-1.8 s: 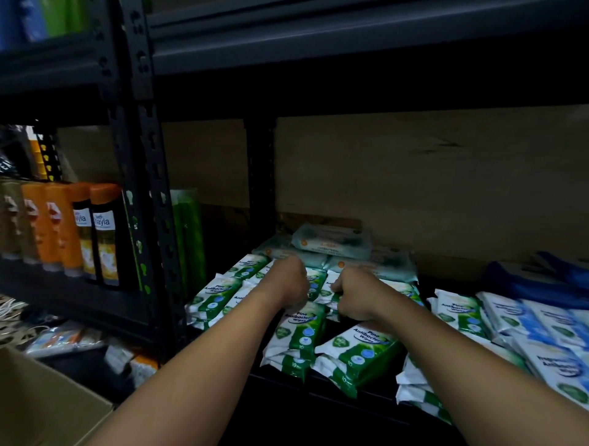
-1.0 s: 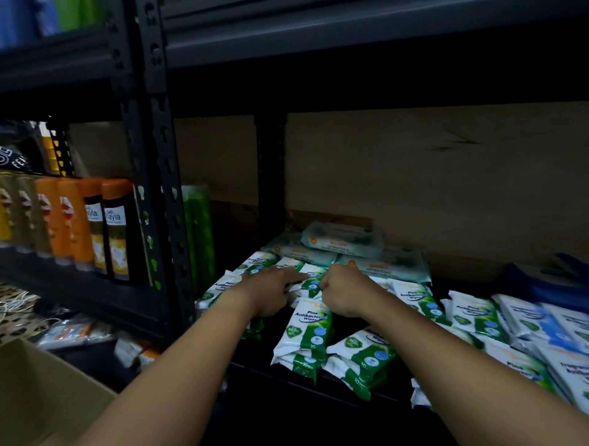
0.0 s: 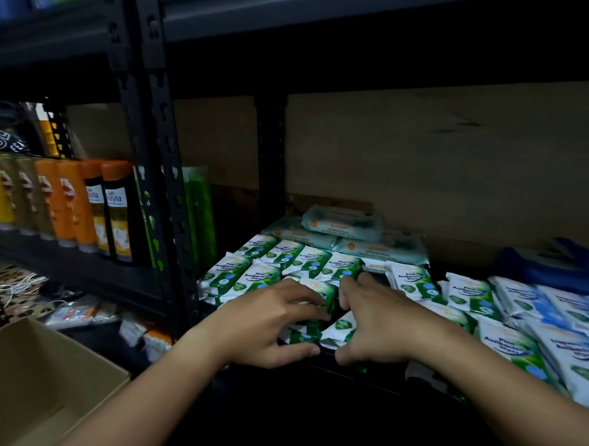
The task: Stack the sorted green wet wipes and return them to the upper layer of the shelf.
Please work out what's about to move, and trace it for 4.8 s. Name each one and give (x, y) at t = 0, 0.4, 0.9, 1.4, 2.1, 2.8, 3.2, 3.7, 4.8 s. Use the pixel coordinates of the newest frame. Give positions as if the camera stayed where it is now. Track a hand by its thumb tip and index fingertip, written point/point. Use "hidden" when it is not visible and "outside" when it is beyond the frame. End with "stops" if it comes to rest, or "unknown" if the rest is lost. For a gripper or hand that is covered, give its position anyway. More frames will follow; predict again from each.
stack of green wet wipe packs: (308, 311) (301, 309) (296, 303) (293, 302) (284, 306) (284, 299) (284, 297) (288, 297) (311, 294)
stack of green wet wipe packs: (348, 329) (346, 330) (326, 314) (320, 310) (313, 309) (317, 309) (316, 308) (322, 309) (387, 323)
stack of green wet wipe packs: (472, 295) (472, 295) (472, 295) (472, 295) (472, 295) (472, 295) (472, 295) (472, 295) (455, 290)
left hand: (321, 344)/(329, 313) (311, 340)/(319, 312) (307, 338)/(309, 305) (294, 329)/(307, 289) (312, 283)/(316, 260) (273, 338)/(306, 273) (283, 333)/(304, 267) (301, 309)/(313, 255) (436, 288)/(416, 288)
right hand: (331, 362)/(342, 306) (325, 361)/(346, 285) (311, 357)/(322, 299) (300, 341)/(324, 294) (314, 285)/(332, 261) (331, 260)/(341, 251) (328, 257)/(349, 243) (331, 260)/(343, 243) (456, 289)/(476, 294)

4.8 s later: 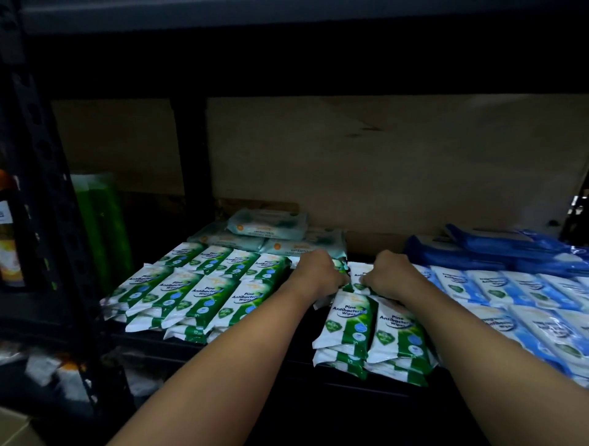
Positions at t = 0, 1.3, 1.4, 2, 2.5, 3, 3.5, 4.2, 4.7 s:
stack of green wet wipe packs: (333, 279) (303, 278) (303, 278) (306, 280) (301, 269) stops
stack of green wet wipe packs: (363, 278) (329, 276) (329, 276) (332, 276) stops
stack of green wet wipe packs: (347, 329) (347, 329) (347, 329) (347, 329) (353, 340) (311, 338) (289, 320) (291, 316) (286, 315)
stack of green wet wipe packs: (399, 337) (399, 337) (399, 337) (399, 337) (400, 341) (352, 341) (327, 323) stops
left hand: (348, 278)/(332, 280) (288, 285)/(292, 285) (288, 284)/(293, 282) (293, 292)/(308, 278) (379, 383)/(394, 291) (322, 380)/(344, 283) (300, 357)/(313, 292) (288, 371)/(309, 275) (291, 354)/(303, 258)
right hand: (365, 277)/(379, 279) (332, 296)/(337, 278) (339, 296)/(337, 276) (334, 295)/(336, 266) (387, 368)/(361, 293) (355, 395)/(334, 258) (313, 363)/(321, 301) (319, 281)/(342, 261) (324, 268)/(343, 256)

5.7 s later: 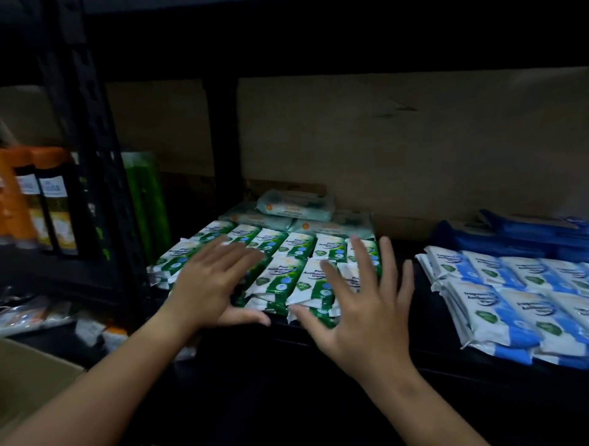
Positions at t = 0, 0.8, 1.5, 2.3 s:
left hand: (275, 317)/(261, 255) (311, 287)/(297, 260) (487, 279)/(468, 260) (581, 363)/(571, 300)
right hand: (295, 306)/(322, 270) (326, 300)/(339, 277) (530, 324)/(547, 296) outside

